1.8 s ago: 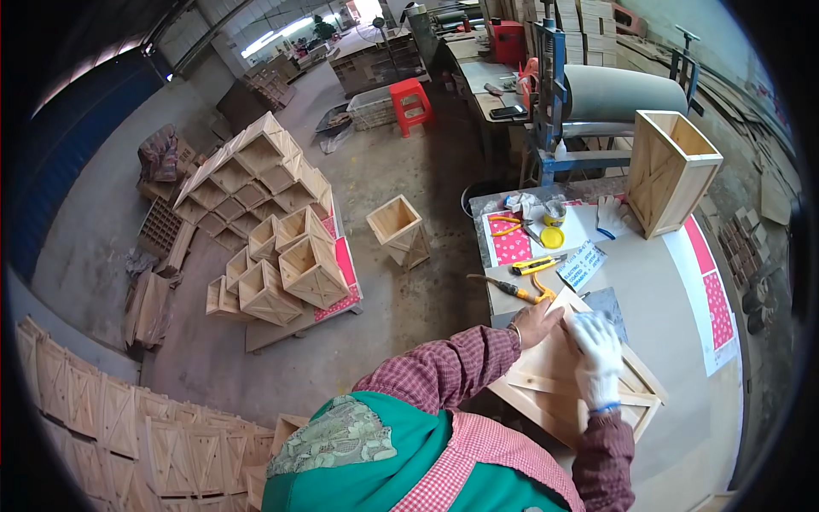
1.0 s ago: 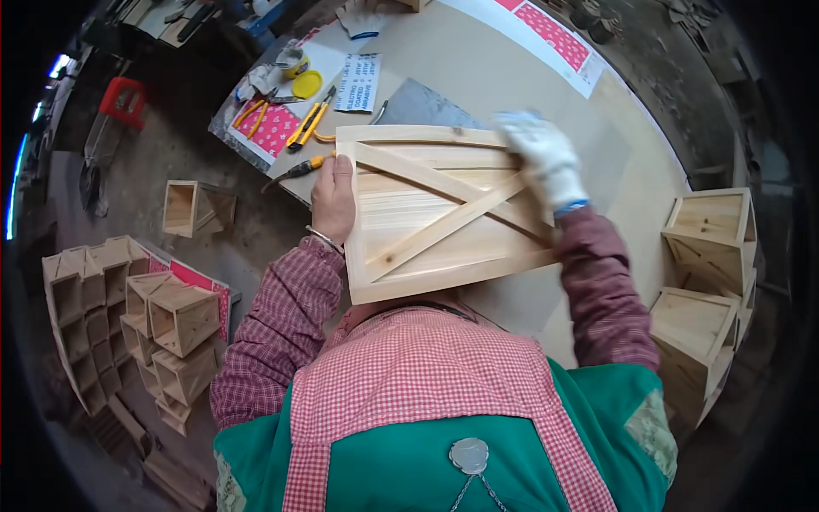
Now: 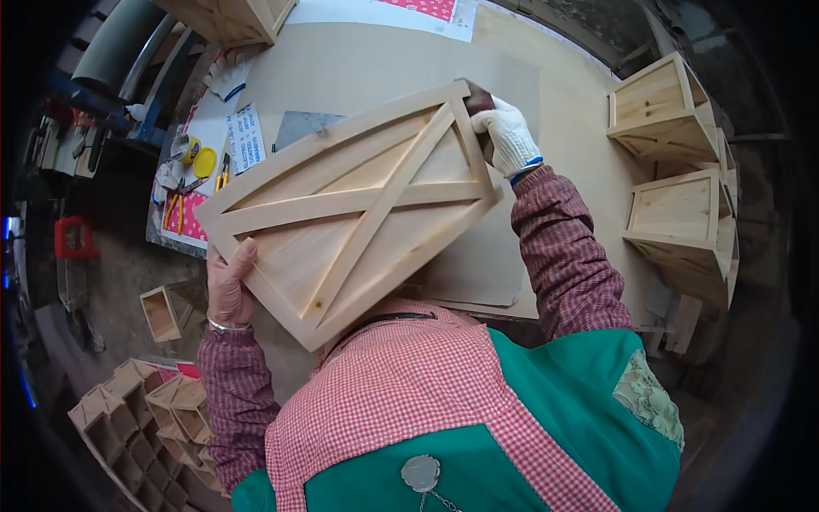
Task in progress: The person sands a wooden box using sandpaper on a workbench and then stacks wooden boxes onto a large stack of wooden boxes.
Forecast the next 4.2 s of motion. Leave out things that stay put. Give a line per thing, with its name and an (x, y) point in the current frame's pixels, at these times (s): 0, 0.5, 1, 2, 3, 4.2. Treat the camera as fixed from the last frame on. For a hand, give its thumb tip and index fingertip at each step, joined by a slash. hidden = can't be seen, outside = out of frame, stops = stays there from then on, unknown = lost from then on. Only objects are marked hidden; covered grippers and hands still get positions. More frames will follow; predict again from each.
wooden box with X-braced sides: (356, 205) (336, 181) (349, 190) (364, 193) (362, 187) (354, 183)
folded sandpaper with blue-printed backing: (477, 100) (496, 141) (467, 155) (429, 199) (407, 202) (394, 198)
left hand: (250, 244)/(250, 227) (320, 296)/(310, 270) (361, 306)/(361, 289) (313, 152)/(292, 125) (303, 159)/(282, 133) (283, 175)/(267, 147)
right hand: (476, 124)/(463, 99) (490, 165)/(493, 134) (478, 173)/(469, 136) (421, 223)/(425, 215) (410, 227)/(406, 191) (398, 214)/(394, 189)

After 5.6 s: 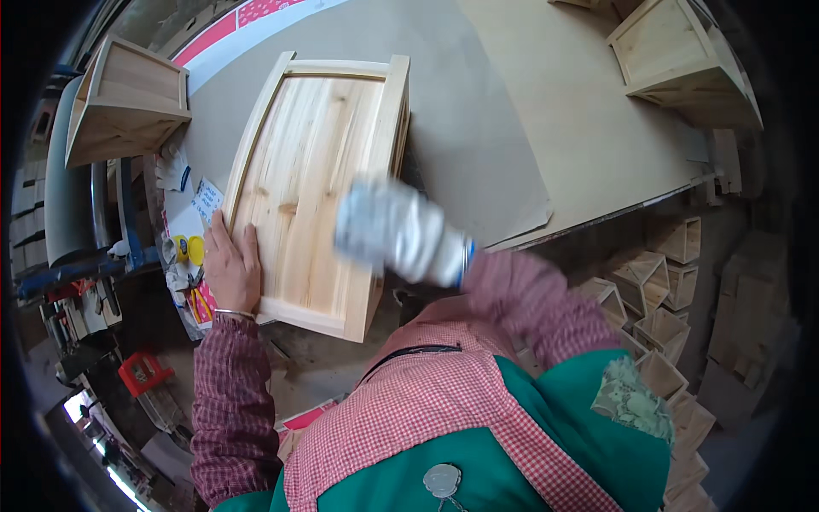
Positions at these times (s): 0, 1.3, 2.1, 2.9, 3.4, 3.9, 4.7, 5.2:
folded sandpaper with blue-printed backing: (352, 224) (332, 282) (379, 109) (379, 112) (353, 224) (350, 294) (337, 373) (376, 138)
left hand: (243, 227)/(218, 210) (252, 210)/(222, 198) (252, 212)/(227, 197) (242, 233)/(217, 216) (242, 230)/(216, 214) (249, 218)/(222, 204) (247, 214)/(226, 200) (241, 225)/(225, 206)
right hand: (357, 226)/(347, 215) (350, 268)/(330, 260) (391, 137)/(367, 114) (402, 143)/(385, 106) (375, 248)/(352, 207) (369, 244)/(341, 242) (368, 354)/(330, 356) (397, 118)/(365, 113)

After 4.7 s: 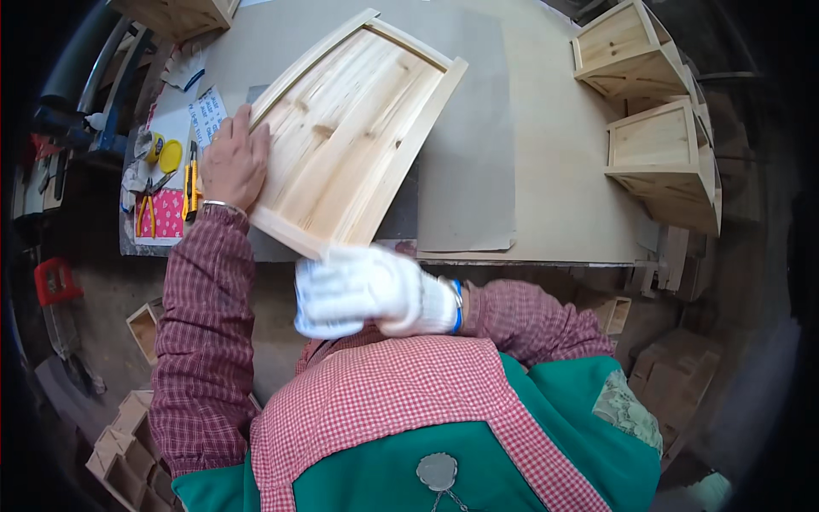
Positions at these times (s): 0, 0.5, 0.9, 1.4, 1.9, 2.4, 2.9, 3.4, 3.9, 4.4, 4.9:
folded sandpaper with blue-printed backing: (317, 307) (408, 116) (348, 67) (353, 51) (419, 102) (416, 140) (371, 157) (340, 201) (289, 221) (272, 176) (308, 221)
left hand: (263, 127)/(246, 107) (252, 135)/(244, 111) (248, 142)/(238, 117) (253, 133)/(246, 107) (246, 141)/(237, 117) (247, 139)/(238, 114) (251, 134)/(242, 114) (214, 126)/(215, 115) (197, 164)/(224, 158) (194, 160)/(219, 154) (202, 155)/(222, 150)
right hand: (355, 296)/(319, 285) (430, 108)/(410, 91) (399, 36)/(366, 21) (397, 30)/(362, 23) (458, 93)/(419, 80) (452, 130)/(417, 114) (408, 163)/(373, 149) (382, 213)/(345, 215) (339, 219)/(297, 230) (326, 171)/(287, 170) (364, 251)/(315, 251)

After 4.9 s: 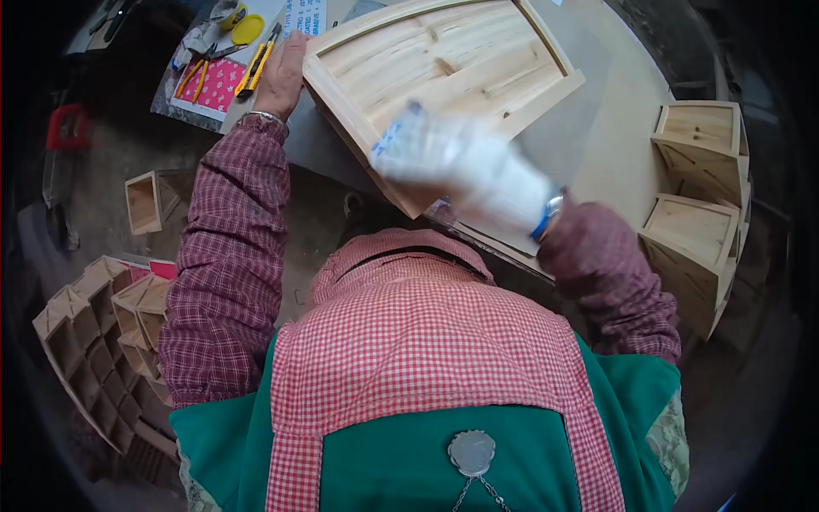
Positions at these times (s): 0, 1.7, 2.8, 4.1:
folded sandpaper with blue-printed backing: (397, 143) (576, 73) (540, 2) outside
left hand: (295, 36)/(313, 41) (336, 42)/(331, 25) (329, 42)/(324, 31) (321, 35)/(312, 26)
right hand: (438, 198)/(393, 175) (561, 90)/(550, 70) (560, 21)/(543, 7) (555, 2)/outside

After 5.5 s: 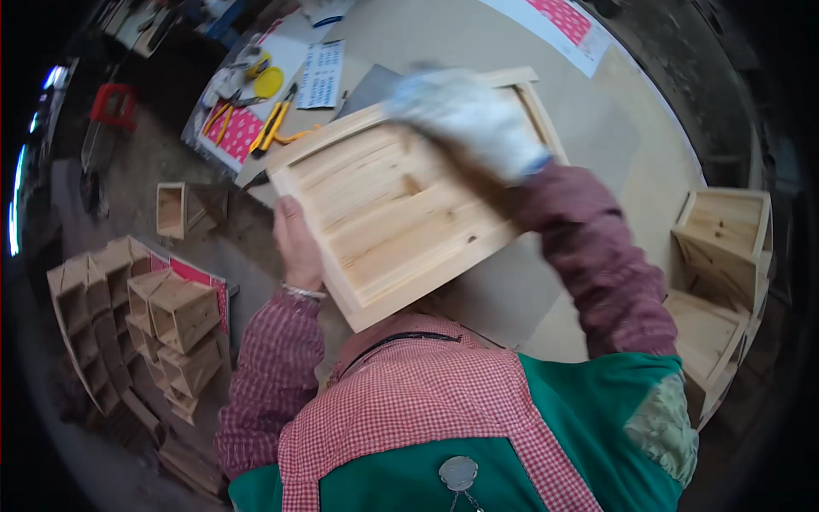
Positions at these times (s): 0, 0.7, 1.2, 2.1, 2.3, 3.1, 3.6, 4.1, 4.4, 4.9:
wooden box with X-braced sides: (407, 198) (398, 199) (417, 179) (394, 173) (393, 197) (387, 199) (400, 199) (409, 193) (406, 199) (407, 203)
folded sandpaper with blue-printed backing: (407, 96) (415, 84) (298, 133) (524, 150) (489, 208) (404, 253) (372, 282) (433, 257) (501, 221) (531, 198)
left hand: (280, 198)/(301, 189) (346, 205)/(343, 177) (353, 227)/(366, 204) (365, 294)/(365, 255) (377, 310)/(381, 291) (342, 140)/(335, 96) (360, 144)/(347, 96) (357, 151)/(347, 107) (350, 156)/(345, 113) (343, 164)/(336, 119)
right hand: (452, 118)/(418, 103) (416, 112)/(379, 86) (336, 155)/(288, 135) (539, 190)/(535, 149) (508, 240)/(504, 201) (396, 285)/(398, 260) (413, 286)/(421, 261) (435, 282)/(440, 254) (492, 229)/(494, 214) (526, 205)/(529, 187)

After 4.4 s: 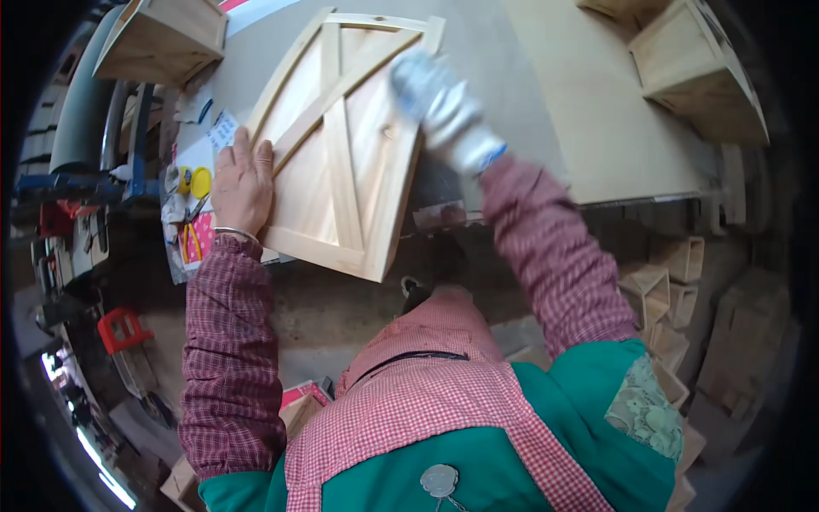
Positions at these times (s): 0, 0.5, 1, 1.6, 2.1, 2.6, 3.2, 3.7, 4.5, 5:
folded sandpaper with blue-printed backing: (407, 79) (415, 53) (419, 36) (393, 84) (381, 166) (394, 71) (415, 34) (369, 107) hidden hidden
left hand: (265, 146)/(241, 129) (264, 154)/(238, 136) (263, 157)/(237, 137) (256, 172)/(233, 152) (250, 182)/(228, 162) (252, 180)/(231, 160) (253, 174)/(233, 152) (257, 170)/(239, 140) unknown
right hand: (408, 92)/(397, 82) (419, 60)/(405, 48) (422, 42)/(411, 27) (413, 106)/(387, 81) (389, 139)/(370, 126) (395, 72)/(389, 67) (454, 54)/(423, 36) (409, 100)/(384, 122) (404, 58)/(381, 53) (435, 64)/(401, 51)

